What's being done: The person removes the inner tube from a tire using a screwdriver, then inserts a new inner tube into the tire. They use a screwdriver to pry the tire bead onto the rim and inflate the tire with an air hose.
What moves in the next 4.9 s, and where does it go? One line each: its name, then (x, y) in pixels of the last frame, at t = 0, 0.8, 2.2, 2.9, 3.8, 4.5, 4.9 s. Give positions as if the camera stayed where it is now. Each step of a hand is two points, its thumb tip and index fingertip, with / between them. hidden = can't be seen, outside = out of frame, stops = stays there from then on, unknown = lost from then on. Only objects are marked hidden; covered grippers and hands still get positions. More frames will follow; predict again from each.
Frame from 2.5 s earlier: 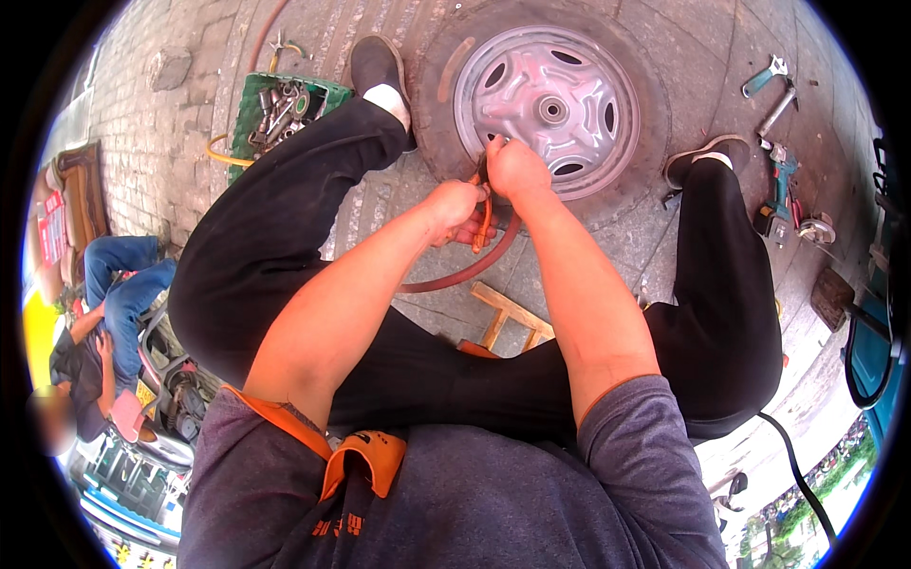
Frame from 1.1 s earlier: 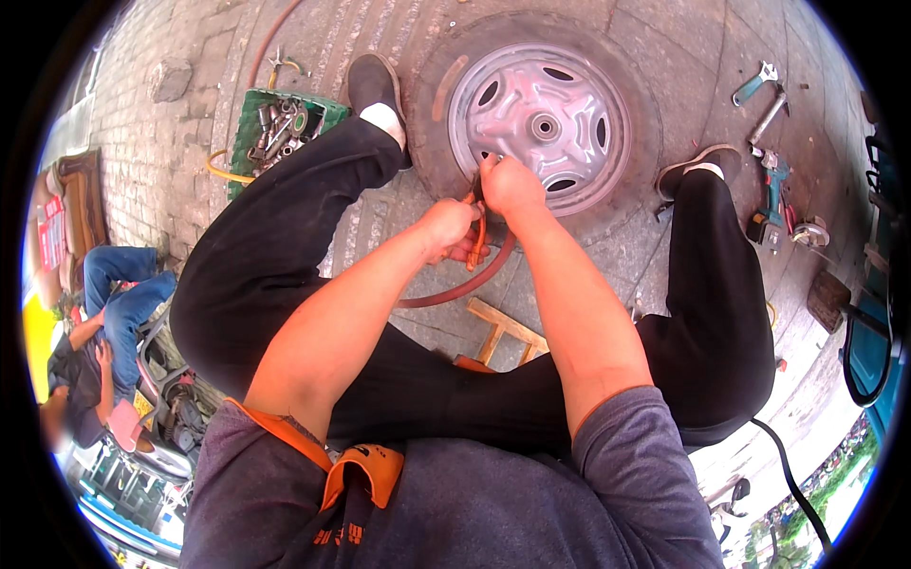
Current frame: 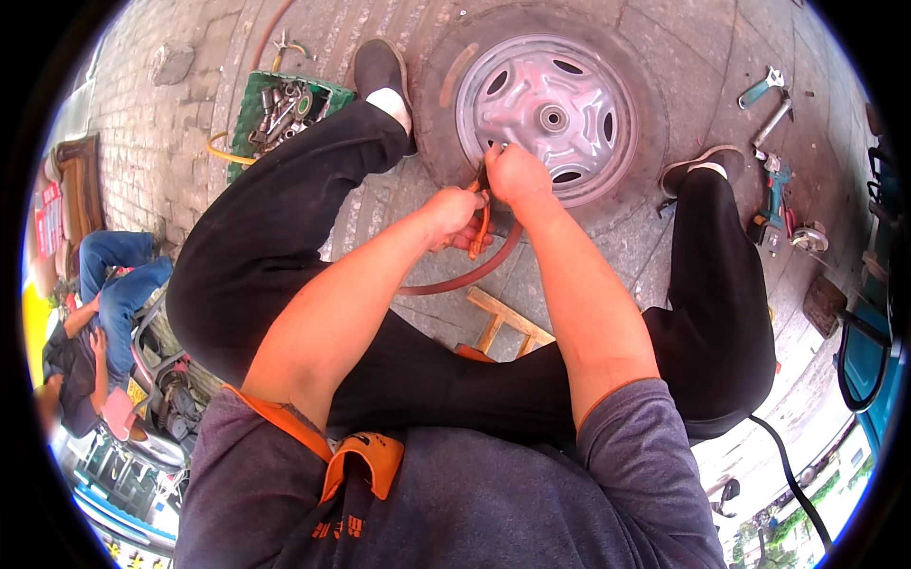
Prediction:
orange-handled pliers: (480, 216) (480, 217) (482, 217) (482, 218) (479, 217) (401, 229) (399, 209)
left hand: (488, 194)/(488, 212) (488, 193)/(488, 212) (488, 194)/(489, 213) (486, 195)/(488, 213) (487, 195)/(488, 214) (418, 211)/(405, 215) (447, 126)/(406, 135)

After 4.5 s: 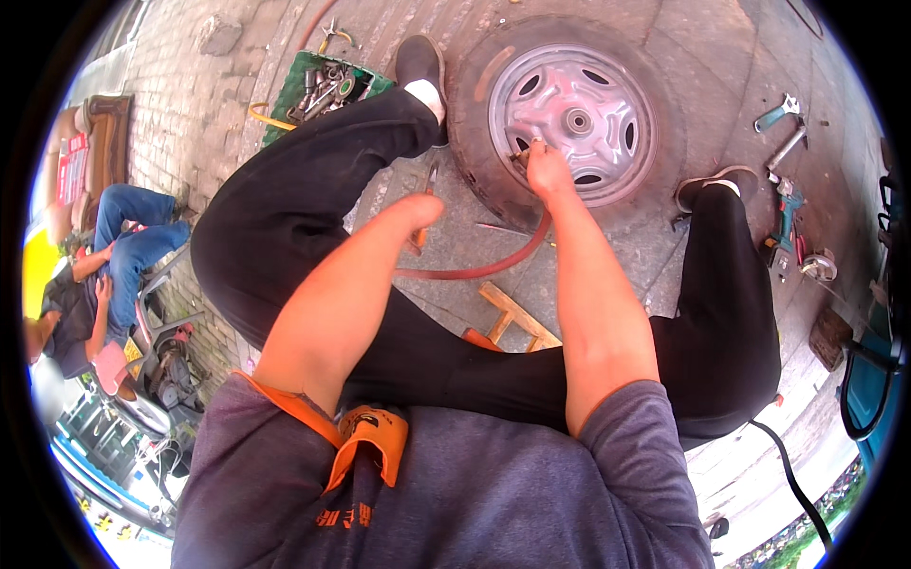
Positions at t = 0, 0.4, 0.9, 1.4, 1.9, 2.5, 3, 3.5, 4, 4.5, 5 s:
orange-handled pliers: (424, 211) (429, 192) stops
red air hose: (498, 266) (511, 268) (515, 274) stops
left hand: (441, 201)/(428, 205) (477, 123)/(437, 129) (482, 126)/(438, 128) (503, 135)/(439, 129) stops
right hand: (536, 138)/(534, 155) (536, 138)/(532, 157) (528, 147)/(535, 166) (523, 153)/(539, 170) stops

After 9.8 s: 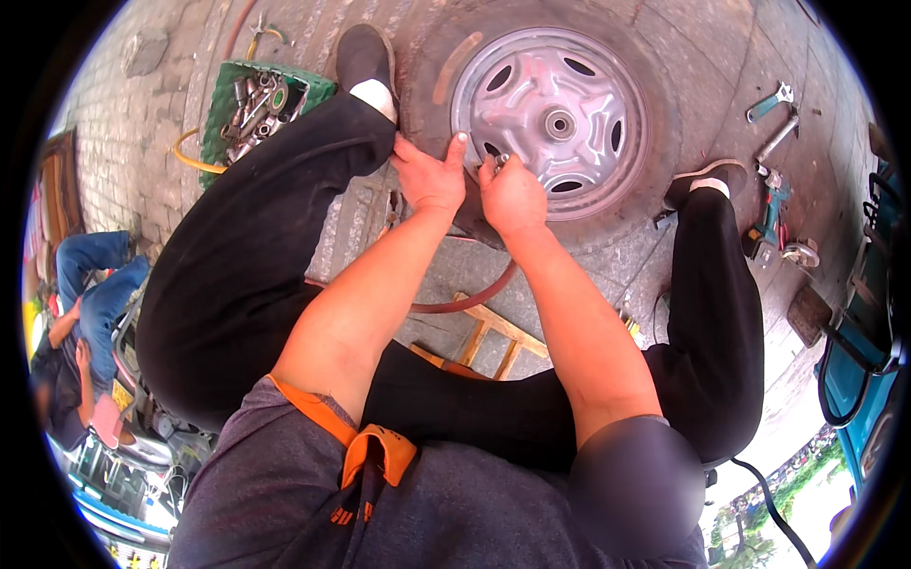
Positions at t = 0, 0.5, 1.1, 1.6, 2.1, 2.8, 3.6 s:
red air hose: (481, 297) (469, 283) (307, 277) (301, 269) (244, 315) (428, 319) (394, 325)
left hand: (465, 136)/(388, 130) (466, 133)/(392, 130) (64, 216)/(68, 150) (171, 446)/(172, 445) (332, 274)/(335, 270) (346, 282)/(347, 290) (344, 321)/(338, 318)
right hand: (486, 160)/(506, 172) (502, 149)/(520, 163) (520, 155)/(521, 179) (524, 155)/(521, 182) (404, 267)/(410, 283) (695, 87)/(699, 83) (736, 87)/(737, 86)

